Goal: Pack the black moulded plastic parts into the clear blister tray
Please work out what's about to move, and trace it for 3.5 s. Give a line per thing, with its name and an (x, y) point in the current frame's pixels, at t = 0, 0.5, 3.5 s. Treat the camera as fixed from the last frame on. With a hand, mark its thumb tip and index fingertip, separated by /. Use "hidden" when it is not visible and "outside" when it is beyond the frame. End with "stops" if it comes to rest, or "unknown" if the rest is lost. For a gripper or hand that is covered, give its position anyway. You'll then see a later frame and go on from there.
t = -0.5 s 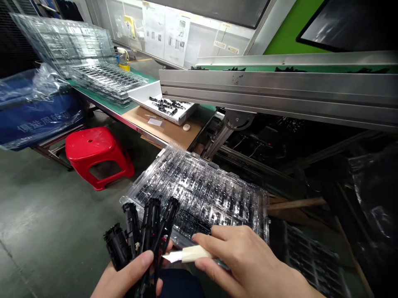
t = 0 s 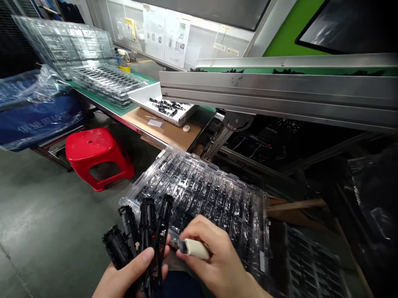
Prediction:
cream-handled utility knife: (193, 248) (180, 276) (213, 250)
small bunch of black plastic parts: hidden (136, 231) (149, 241)
right hand: (183, 248)/(184, 247) (178, 265)/(175, 266) (196, 248)/(207, 253)

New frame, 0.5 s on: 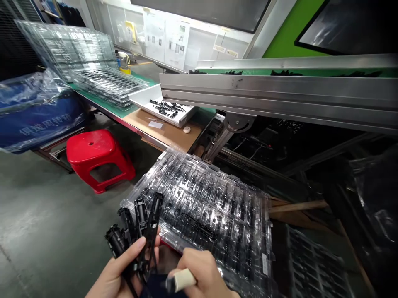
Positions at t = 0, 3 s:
cream-handled utility knife: (181, 281) (214, 253)
small bunch of black plastic parts: (137, 234) (150, 245)
left hand: (153, 243)/(154, 232) (164, 251)/(166, 244)
right hand: (179, 269)/(175, 270) (197, 252)/(208, 256)

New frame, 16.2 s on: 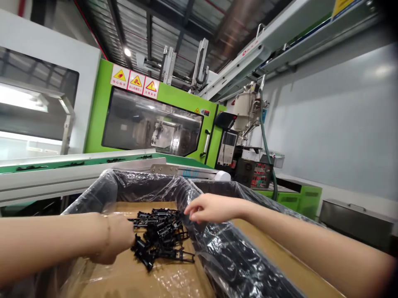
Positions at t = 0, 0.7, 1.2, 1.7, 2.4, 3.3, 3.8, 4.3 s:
large bunch of black plastic parts: (160, 230) (158, 241) (161, 201) (154, 195) (148, 198) (145, 194) (164, 196) (151, 205)
right hand: (196, 213)/(187, 212) (167, 260)/(159, 235) (162, 203)/(157, 207) (161, 193)/(155, 190) (159, 261)/(161, 248) (159, 210)/(156, 201) (169, 203)/(171, 180) (162, 179)/(146, 191)

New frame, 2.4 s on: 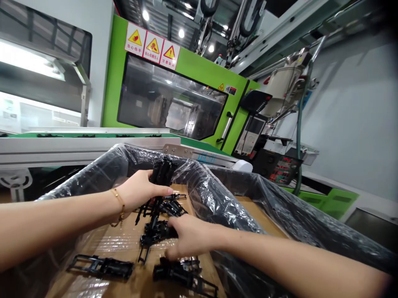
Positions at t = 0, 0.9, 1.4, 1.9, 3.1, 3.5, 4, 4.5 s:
large bunch of black plastic parts: (159, 184) (155, 179) (180, 188) (162, 194) (153, 169) (152, 170) (146, 160) hidden
handful of black plastic parts: (154, 234) (154, 234) (154, 234) (154, 234) (154, 234) (126, 245) (105, 274) hidden
left hand: (175, 191)/(166, 188) (173, 176)/(170, 176) (185, 209)/(187, 173) (177, 178)/(174, 174) (172, 167)/(166, 166) (172, 168)/(166, 164) (165, 157)/(162, 155) (25, 141)/(70, 119)
right hand: (167, 254)/(170, 237) (170, 199)/(168, 187) (186, 196)/(191, 166) (177, 163)/(157, 174) (149, 222)/(151, 216) (147, 249)/(137, 241) (138, 259)/(131, 254) (75, 148)/(86, 135)

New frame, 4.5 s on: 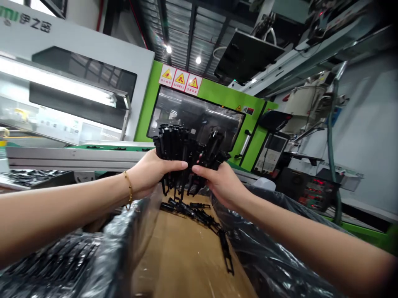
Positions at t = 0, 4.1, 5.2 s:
large bunch of black plastic parts: (173, 156) hidden outside
handful of black plastic parts: (208, 157) outside outside
right hand: (194, 166)/(190, 159) outside outside

